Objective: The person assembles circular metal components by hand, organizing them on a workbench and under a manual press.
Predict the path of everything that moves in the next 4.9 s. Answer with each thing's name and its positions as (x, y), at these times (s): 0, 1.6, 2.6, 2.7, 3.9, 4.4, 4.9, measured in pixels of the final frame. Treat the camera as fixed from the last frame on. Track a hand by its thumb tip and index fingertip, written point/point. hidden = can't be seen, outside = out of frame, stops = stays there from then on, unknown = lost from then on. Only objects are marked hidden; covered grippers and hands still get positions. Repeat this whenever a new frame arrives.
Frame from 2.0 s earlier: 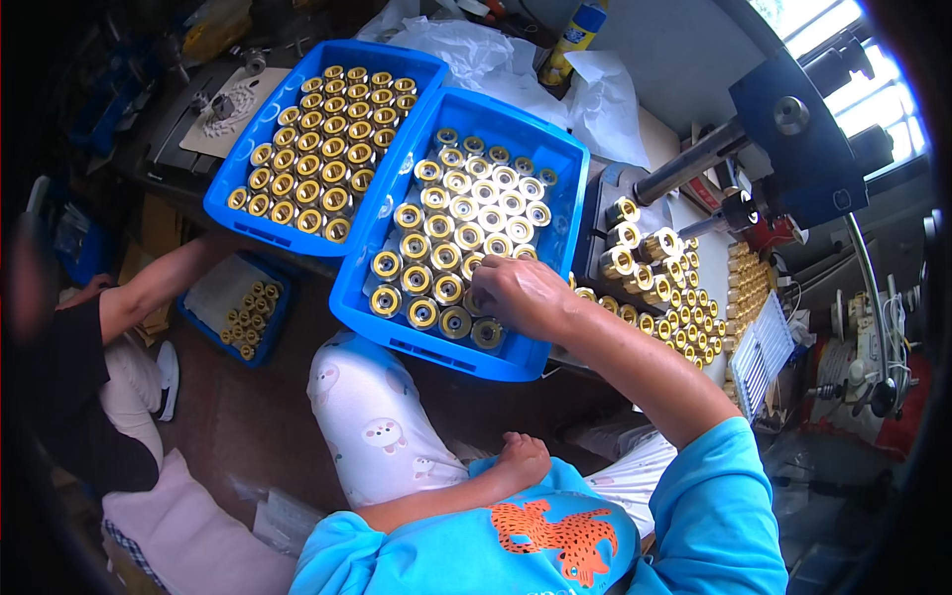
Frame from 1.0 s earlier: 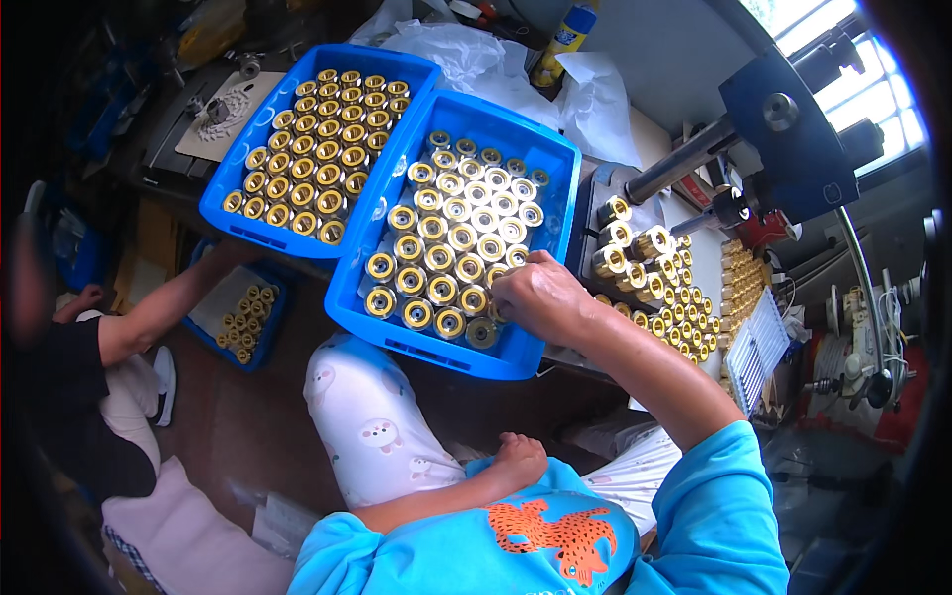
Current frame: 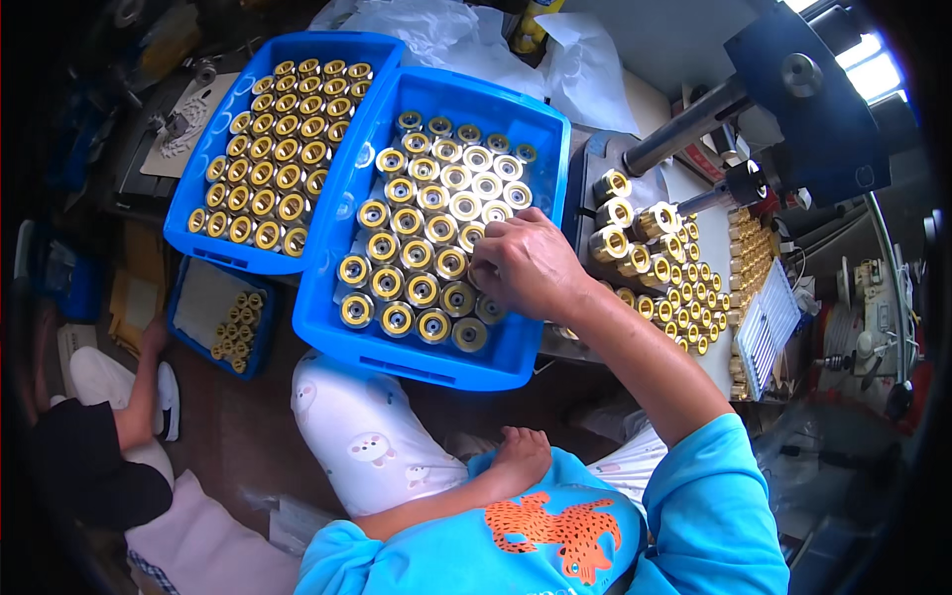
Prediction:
small steel gauge pin: (476, 269) hidden (716, 292) (711, 287) (750, 333) hidden hidden
left hand: (534, 451)/(533, 439) (490, 453)/(484, 443) (502, 453)/(498, 446) (502, 453)/(498, 445) (497, 447)/(494, 440) (491, 445)/(482, 445) (491, 450)/(484, 447)
right hand: (491, 270)/(494, 269) (753, 319)/(757, 308) (721, 297)/(722, 291) (717, 290)/(717, 285) (746, 332)/(748, 329) (742, 356)/(747, 344) (746, 347)/(753, 337)

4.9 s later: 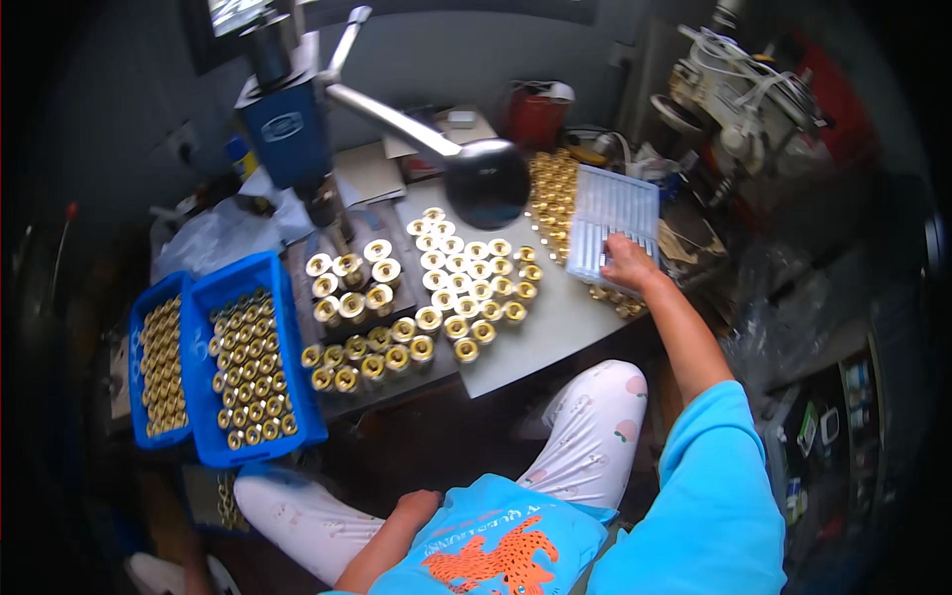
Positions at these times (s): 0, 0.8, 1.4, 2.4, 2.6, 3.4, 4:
small steel gauge pin: (607, 253) (544, 338) (355, 370) (329, 360) (334, 353) (336, 372) (316, 353)
left hand: (439, 499)/(438, 500) (453, 490)/(448, 483) (442, 488)/(440, 479) (442, 486)/(440, 468) (438, 488)/(433, 470) stops
right hand: (610, 267)/(612, 252) (545, 332)/(544, 316) (356, 381)/(360, 360) (328, 362)/(320, 344) (338, 361)/(336, 341) (340, 374)/(339, 364) (322, 359)/(320, 354)

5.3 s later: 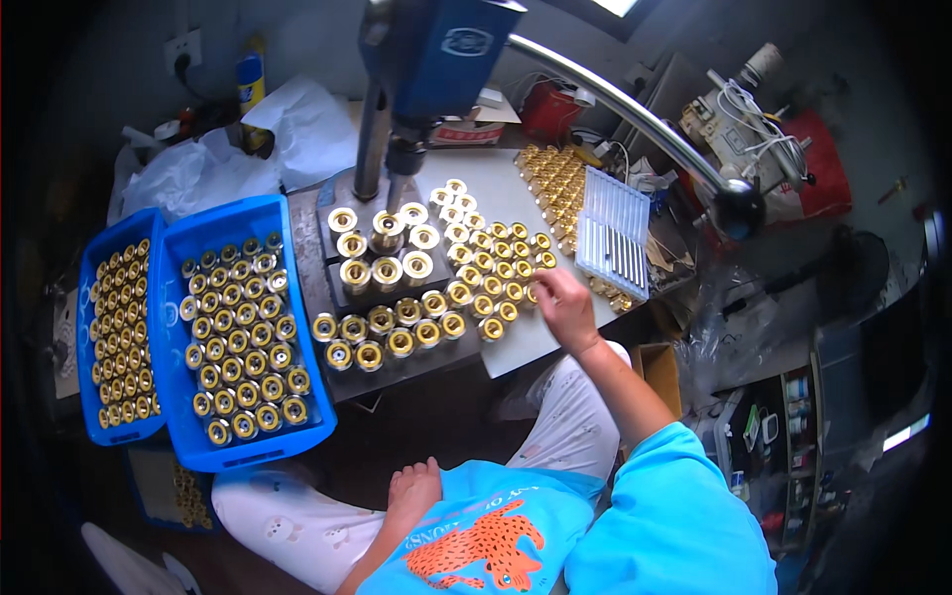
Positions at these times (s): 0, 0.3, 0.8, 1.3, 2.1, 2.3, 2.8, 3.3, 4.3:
small steel gauge pin: (533, 280) (608, 255) hidden hidden hidden hidden hidden hidden hidden
small steel gauge pin: hidden hidden hidden hidden (452, 188) (450, 186) (447, 185) (442, 188) (444, 214)
left hand: (432, 482)/(428, 460) (423, 482)/(421, 470) (424, 484)/(422, 484) (424, 483)/(422, 481) (424, 481)/(421, 477) stops
right hand: (538, 286)/(537, 278) (609, 259)/(606, 251) (608, 255)/(606, 242) (608, 259)/(609, 245) (453, 190)/(459, 187) (452, 191)/(457, 184) (447, 186)/(452, 186) (443, 194)/(451, 185) (450, 216)/(452, 214)

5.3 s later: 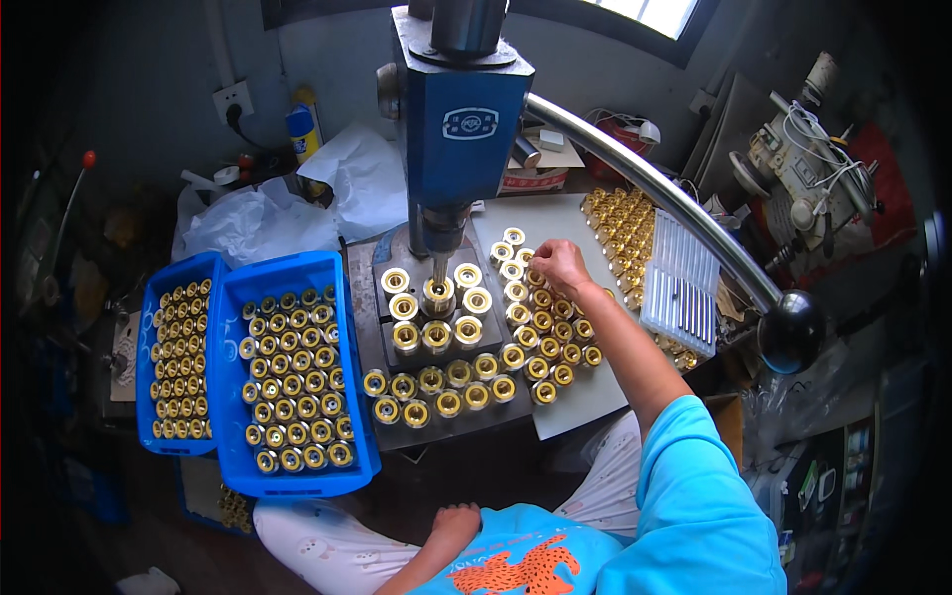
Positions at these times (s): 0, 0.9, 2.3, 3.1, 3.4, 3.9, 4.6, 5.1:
small steel gauge pin: (531, 260) (447, 284) (447, 283) (631, 281) (671, 281) (570, 296) (555, 289) (540, 295)
right hand: (534, 261)/(537, 258) (453, 277)/(456, 275) (464, 306)/(446, 282) (675, 296)/(675, 281) (671, 293)/(671, 277) (570, 301)/(570, 285) (557, 294)/(560, 279) (544, 301)/(545, 290)

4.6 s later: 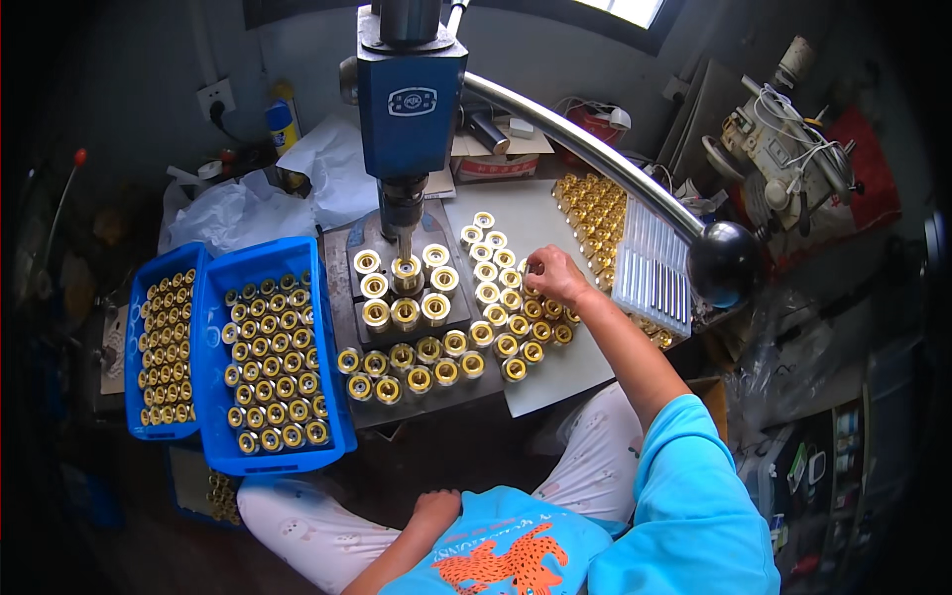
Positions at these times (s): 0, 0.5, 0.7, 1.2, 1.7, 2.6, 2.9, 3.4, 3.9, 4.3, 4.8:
small steel gauge pin: (527, 271) (512, 277) (511, 278) (508, 298) (508, 269) (449, 265) (463, 262) (661, 291) hidden hidden hidden
right hand: (529, 276)/(532, 261) (515, 283)/(516, 272) (511, 286)/(513, 276) (514, 301)/(516, 294) (510, 271)/(514, 266) (456, 266)/(455, 262) (468, 265)/(470, 262) (657, 296)/(658, 290) (651, 307)/(650, 288) (651, 306)/(653, 288) (647, 299)/(650, 279)

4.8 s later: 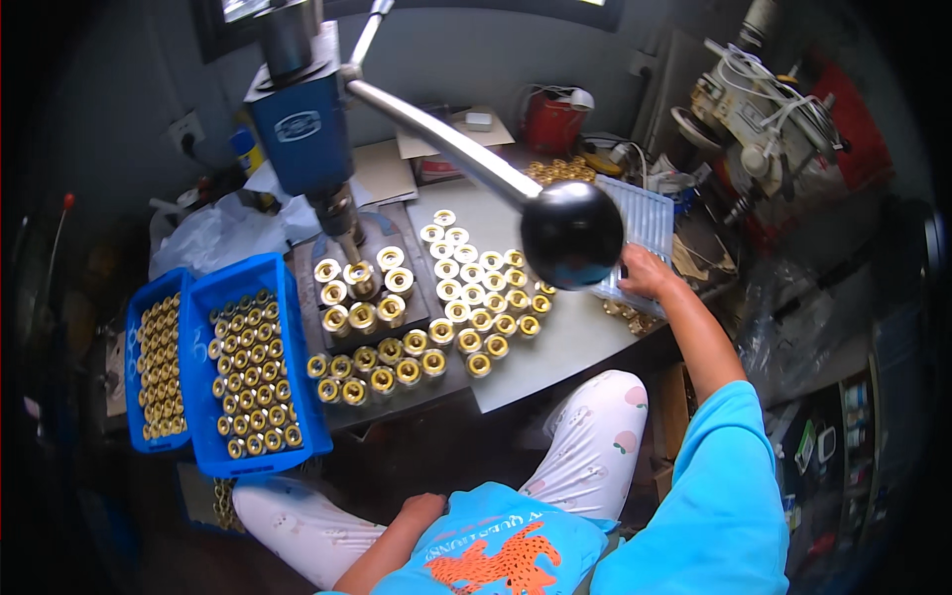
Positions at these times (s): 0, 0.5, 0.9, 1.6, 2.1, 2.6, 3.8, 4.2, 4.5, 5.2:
small steel gauge pin: (623, 269) (487, 275) (452, 273) (449, 286) (452, 292) (458, 305) (478, 318) (482, 316) (480, 319) (570, 273)
right hand: (624, 282)/(626, 261) (487, 283)/(494, 266) (454, 279)/(462, 271) (453, 287)/(457, 275) (455, 294)/(458, 287) (463, 306)/(466, 297) (486, 321)/(485, 315) (486, 316)/(486, 314) (483, 322)/(485, 314) (572, 280)/(571, 274)

